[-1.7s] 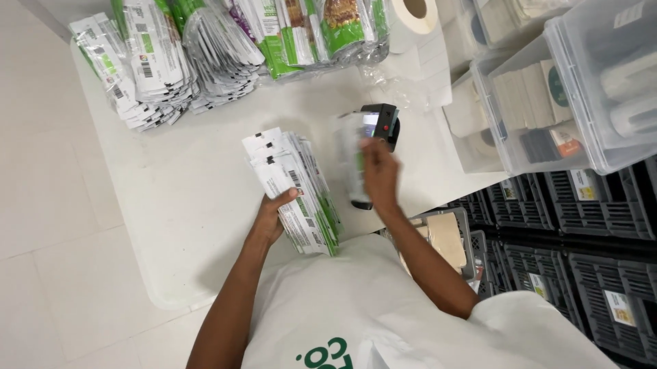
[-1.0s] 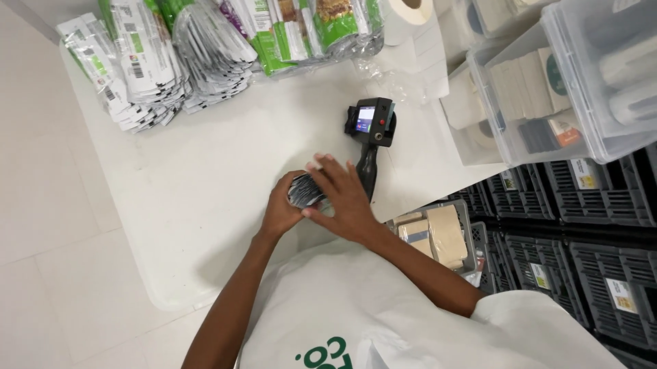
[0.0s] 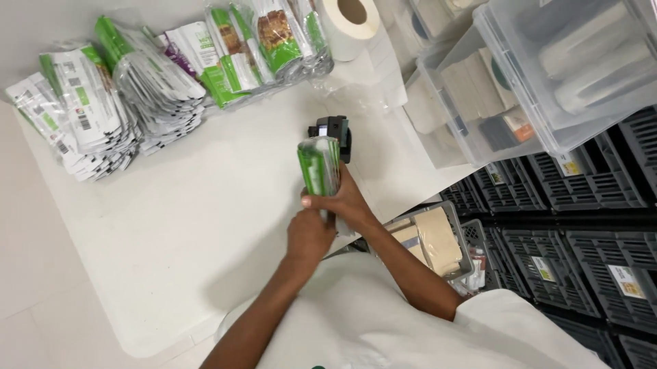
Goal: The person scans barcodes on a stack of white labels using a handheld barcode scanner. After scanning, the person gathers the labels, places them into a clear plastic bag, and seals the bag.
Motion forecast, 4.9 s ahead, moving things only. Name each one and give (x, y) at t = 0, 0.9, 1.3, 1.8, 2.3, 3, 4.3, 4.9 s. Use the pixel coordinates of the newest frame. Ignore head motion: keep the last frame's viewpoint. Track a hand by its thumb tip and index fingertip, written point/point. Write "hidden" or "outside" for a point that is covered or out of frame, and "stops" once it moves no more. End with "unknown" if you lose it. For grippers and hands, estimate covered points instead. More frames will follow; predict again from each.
stack of white and green packets: (320, 174) (380, 104) (372, 121) (297, 199) (292, 220) (116, 84) (100, 85) (100, 85)
clear plastic bag: (354, 92) (359, 85) (308, 87) (257, 145) (281, 209) (103, 69) (94, 76) (94, 76)
stack of white and green packets: (277, 33) (277, 33) (277, 33) (277, 33) (277, 33) (277, 33) (268, 201) (304, 275)
clear plastic bag: (277, 35) (277, 35) (277, 35) (277, 35) (277, 35) (277, 35) (264, 204) (303, 273)
left hand: (338, 211)/(326, 216) (322, 181)/(302, 158) (290, 113)/(277, 91) (238, 171)/(241, 163) (305, 225)/(284, 234) (126, 98)/(72, 89) (253, 211)/(225, 180) (294, 257)/(296, 264)
right hand: (295, 204)/(315, 164) (375, 87)/(370, 83) (358, 133)/(332, 80) (281, 227)/(270, 160) (276, 263)/(288, 204) (277, 142)/(275, 128) (294, 221)/(258, 176) (333, 280)/(305, 254)

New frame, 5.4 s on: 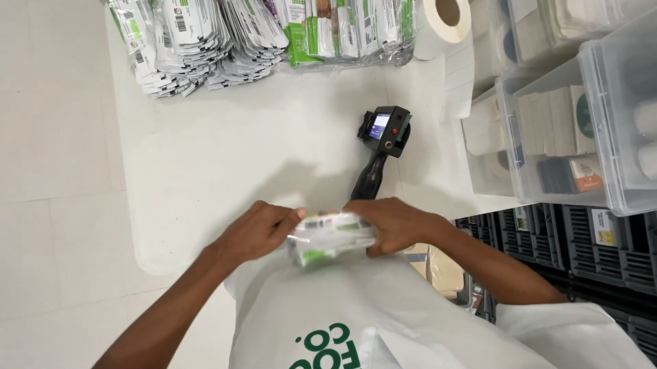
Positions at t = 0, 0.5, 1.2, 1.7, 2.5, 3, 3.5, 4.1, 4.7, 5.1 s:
stack of white and green packets: (332, 236) (305, 161) (320, 190) (312, 211) stops
clear plastic bag: (326, 236) (307, 168) (204, 202) (307, 181) (446, 85) stops
bunch of bagged packet bundles: (364, 23) (364, 23) (364, 23) (364, 23) outside (367, 64) (332, 126) (339, 152) (355, 164) (348, 166)
stack of white and green packets: hidden hidden hidden hidden hidden hidden (366, 117) (452, 130) (478, 144) (467, 143)
clear plastic bag: hidden hidden hidden hidden hidden hidden (368, 115) (445, 133) (471, 145) (457, 144)
left hand: (294, 210)/(279, 238) (337, 169)/(313, 164) (212, 192)/(199, 202) (319, 169)/(308, 162) (289, 168)/(289, 171) (335, 92)/(344, 118) (324, 116)/(326, 106) (311, 153)/(310, 143) (322, 160)/(316, 145) (314, 162)/(306, 148)
right hand: (368, 253)/(340, 212) (304, 222)/(327, 151) (341, 174)/(356, 167) (324, 172)/(326, 164) (395, 22)/(393, 33) (395, 49)/(392, 62) (352, 109)/(342, 113) (457, 130)/(453, 130) (494, 148)/(484, 148) (485, 145)/(475, 147)

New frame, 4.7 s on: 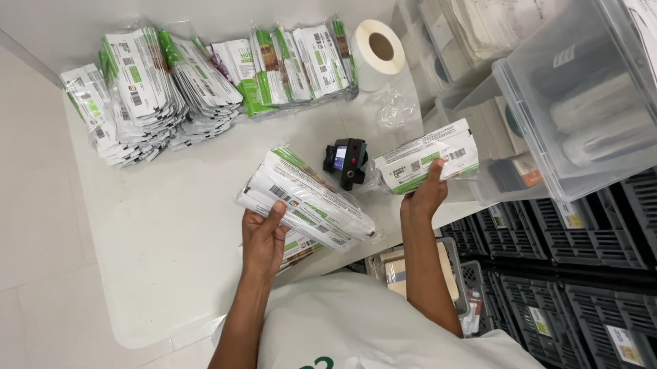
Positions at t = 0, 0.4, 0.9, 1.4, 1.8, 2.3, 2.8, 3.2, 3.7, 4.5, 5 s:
bunch of bagged packet bundles: (305, 200) (300, 200) (297, 199) (294, 226) (298, 260) (241, 174) (258, 101) stops
stack of white and green packets: (427, 157) (418, 157) (419, 158) (403, 149) (417, 161) (379, 189) (324, 181) (291, 268) (309, 276) (319, 248) (308, 245)
clear plastic bag: (421, 159) (410, 160) (411, 161) (397, 154) (409, 165) (375, 195) (320, 188) (281, 270) (303, 275) (297, 251) (312, 246)
left hand: (283, 198)/(276, 185) (276, 202)/(267, 190) (272, 202)/(262, 189) (266, 193)/(295, 196) (261, 239)/(285, 214) (210, 140)/(222, 154) (327, 210)/(315, 188) (293, 260)/(285, 244) (301, 261)/(306, 264) (287, 228)/(262, 208) (289, 220)/(292, 229)
right hand: (440, 158)/(434, 159) (433, 157)/(427, 159) (434, 159)/(425, 162) (416, 136)/(411, 133) (433, 148)/(426, 152) (384, 170)/(380, 176) (330, 182)/(364, 154) (317, 296)/(287, 242) (312, 295)/(289, 261) (333, 276)/(315, 226) (316, 264)/(310, 218)

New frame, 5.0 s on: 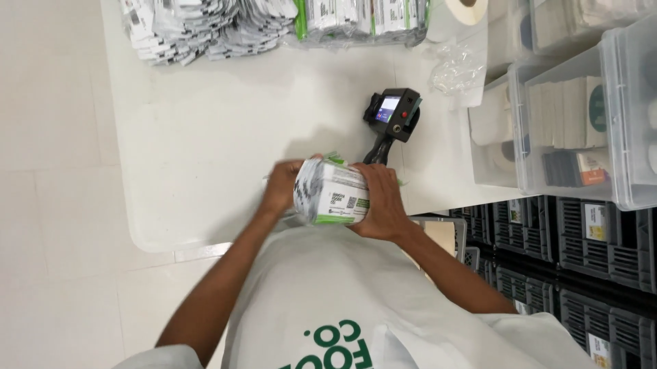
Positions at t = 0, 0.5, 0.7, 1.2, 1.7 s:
stack of white and green packets: (339, 193) (338, 156) (331, 158) (247, 130) (206, 203)
clear plastic bag: (344, 195) (352, 165) (354, 168) (343, 110) (451, 55)
left hand: (323, 163)/(323, 173) (213, 133)/(183, 127) (315, 146)/(278, 124) (213, 134)/(201, 129) (178, 214)/(168, 216)
right hand: (343, 214)/(350, 165) (341, 193)/(357, 138) (335, 191)/(347, 133) (358, 130)/(364, 81) (447, 92)/(471, 75)

